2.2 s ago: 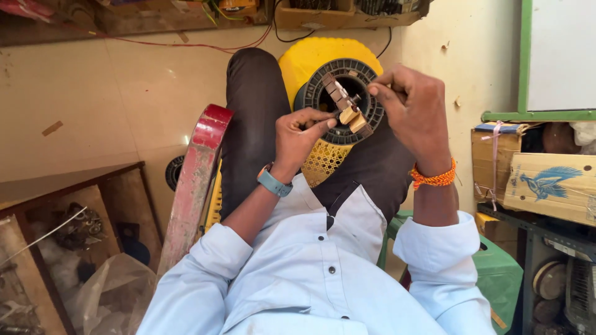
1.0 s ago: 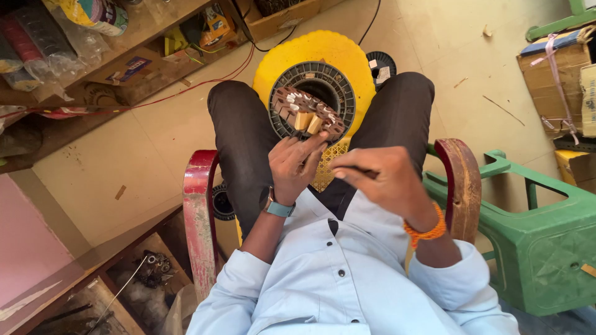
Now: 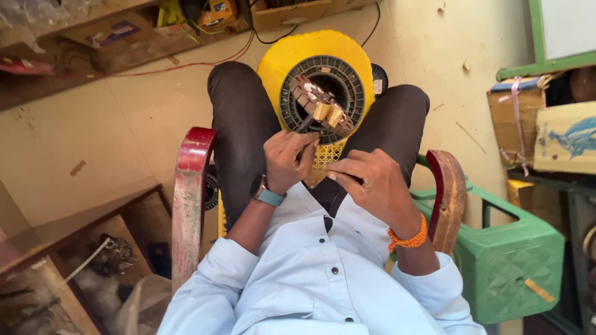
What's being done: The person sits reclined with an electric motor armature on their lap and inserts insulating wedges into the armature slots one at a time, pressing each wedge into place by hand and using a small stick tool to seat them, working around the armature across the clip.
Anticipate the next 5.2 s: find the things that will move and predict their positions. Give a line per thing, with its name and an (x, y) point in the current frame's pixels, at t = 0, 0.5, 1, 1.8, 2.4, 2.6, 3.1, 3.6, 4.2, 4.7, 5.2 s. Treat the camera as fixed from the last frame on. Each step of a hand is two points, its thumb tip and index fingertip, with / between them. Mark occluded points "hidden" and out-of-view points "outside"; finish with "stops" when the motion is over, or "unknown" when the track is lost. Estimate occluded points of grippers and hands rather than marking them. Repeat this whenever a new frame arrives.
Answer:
slotted metal motor armature: (320, 104) (324, 102) (326, 102) (326, 103) (329, 100) (330, 100) (332, 94) (319, 105) (316, 101) stops
folded tan insulating paper: (328, 114) (340, 105) (351, 110) (352, 113) (352, 109) (352, 108) (357, 88) (331, 114) (335, 114) stops
left hand: (315, 140)/(316, 138) (316, 131)/(315, 128) (315, 130)/(313, 127) (321, 131)/(321, 126) (319, 123)/(317, 120) (323, 118)/(321, 114) (308, 116)/(306, 108) (318, 128)/(319, 87) (305, 111)/(299, 79) (325, 129)/(322, 88) (328, 128)/(315, 87)
right hand: (331, 175)/(331, 169) (344, 70)/(348, 68) (381, 101)/(381, 102) (376, 81)/(382, 82) (382, 80)/(386, 81) (381, 74)/(383, 76) (397, 102)/(395, 107) (399, 118)/(400, 116) (350, 135)/(346, 105) (346, 136)/(356, 117) (343, 131)/(352, 105)

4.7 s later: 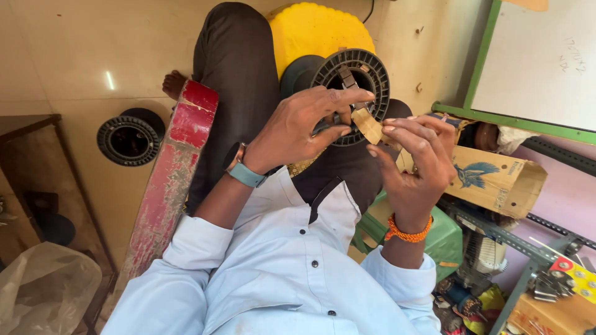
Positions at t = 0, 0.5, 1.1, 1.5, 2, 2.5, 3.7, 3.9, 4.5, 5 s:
slotted metal motor armature: (354, 99) (357, 101) (359, 101) (359, 102) (361, 99) (359, 100) (339, 108) (338, 109) (337, 109) (334, 113)
folded tan insulating paper: (367, 125) (373, 126) (389, 129) (383, 129) (383, 127) (382, 140) (355, 156) (353, 156) (350, 156) (335, 157)
left hand: (346, 132)/(370, 93) (352, 133)/(371, 93) (351, 133)/(369, 104) (347, 112)/(342, 102) (358, 113)/(366, 127) (356, 121)/(358, 135) (330, 135)/(327, 135) (329, 134)/(326, 136) (324, 136)/(323, 138) (311, 133)/(315, 132)
right hand: (366, 146)/(390, 134) (366, 141)/(391, 121) (384, 140)/(412, 130) (373, 138)/(397, 126) (376, 137)/(393, 121) (410, 101)/(395, 97) (371, 131)/(365, 119) (366, 135)/(361, 117) (367, 133)/(362, 115) (390, 162)/(391, 152)

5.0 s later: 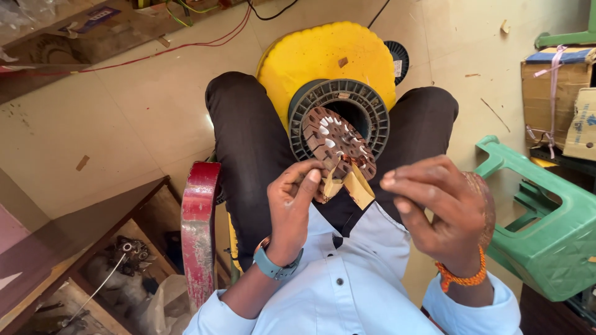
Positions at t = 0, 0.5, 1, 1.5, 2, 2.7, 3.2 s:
folded tan insulating paper: (348, 187) (345, 183) (338, 185) (338, 189) (334, 191) (325, 190) (323, 185)
left hand: (315, 171)/(324, 165) (311, 173)/(318, 163) (316, 177)/(312, 161) (318, 171)/(338, 151) (314, 168)/(332, 157) (308, 211)/(317, 164) (299, 186)/(291, 179)
right hand: (397, 191)/(393, 183) (369, 204)/(376, 166) (326, 179)/(359, 156) (327, 174)/(358, 161) (319, 184)/(352, 170) (327, 189)/(376, 175) (366, 200)/(388, 170)

